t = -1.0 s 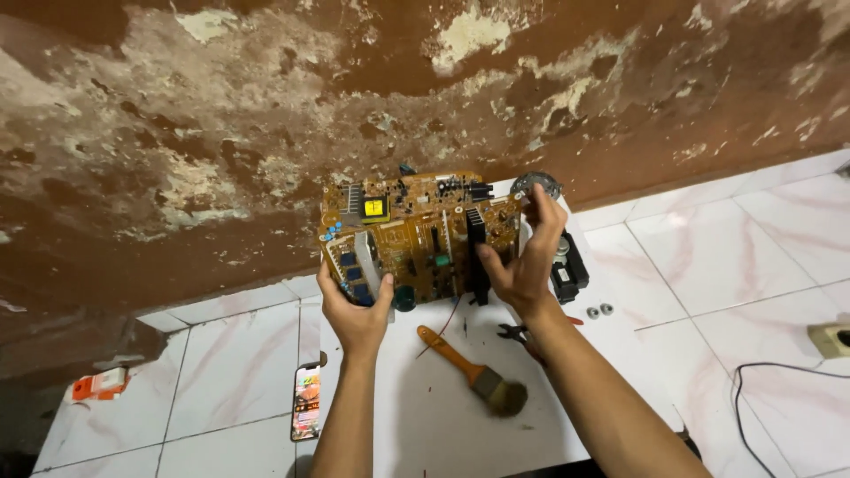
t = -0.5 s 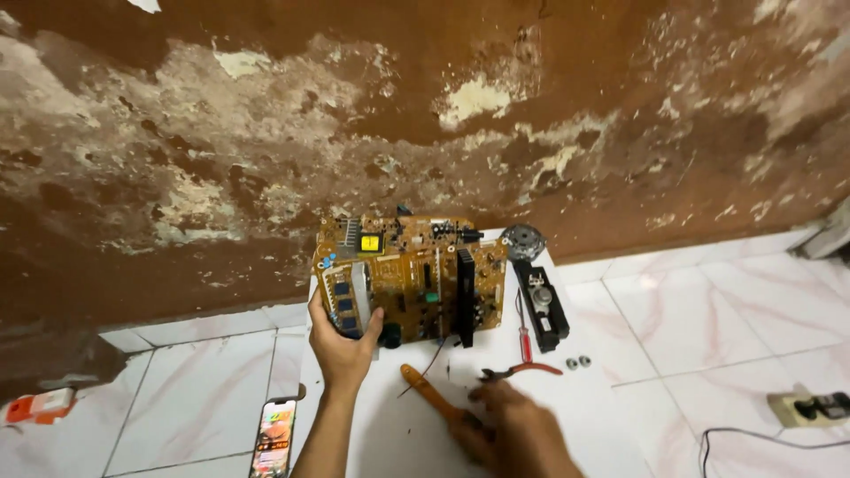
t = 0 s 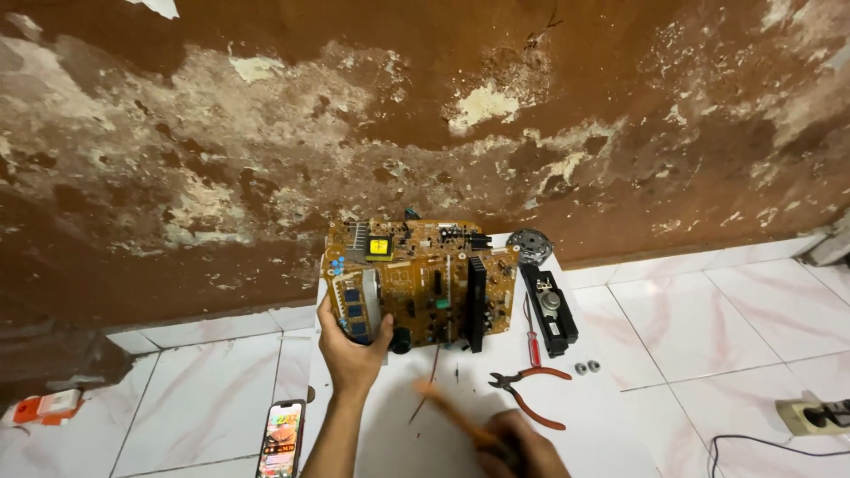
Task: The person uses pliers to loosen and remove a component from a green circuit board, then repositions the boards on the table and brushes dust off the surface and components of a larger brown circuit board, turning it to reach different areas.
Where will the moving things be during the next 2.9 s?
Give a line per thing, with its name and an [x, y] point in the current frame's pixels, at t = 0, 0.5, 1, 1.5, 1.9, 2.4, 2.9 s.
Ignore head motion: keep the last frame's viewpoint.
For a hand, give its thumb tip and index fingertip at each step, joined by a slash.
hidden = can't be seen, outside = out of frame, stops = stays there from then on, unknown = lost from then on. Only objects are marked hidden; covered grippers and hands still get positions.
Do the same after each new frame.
large brown circuit board with black heatsink: [422, 300] [424, 323] [424, 315] [422, 315] stops
paintbrush with orange handle: [474, 430] [549, 403] [594, 270] [533, 304] [601, 292] [619, 299] [515, 455]
left hand: [389, 317]/[337, 292] [396, 332]/[347, 305] [393, 328]/[346, 303] [398, 329]/[350, 306] [397, 327]/[348, 299] [397, 326]/[346, 296] [390, 317]/[350, 310]
right hand: [482, 456]/[489, 435] [520, 428]/[525, 397] [563, 266]/[559, 259] [498, 330]/[488, 306] [577, 279]/[567, 279] [594, 289]/[588, 294] [491, 445]/[472, 439]

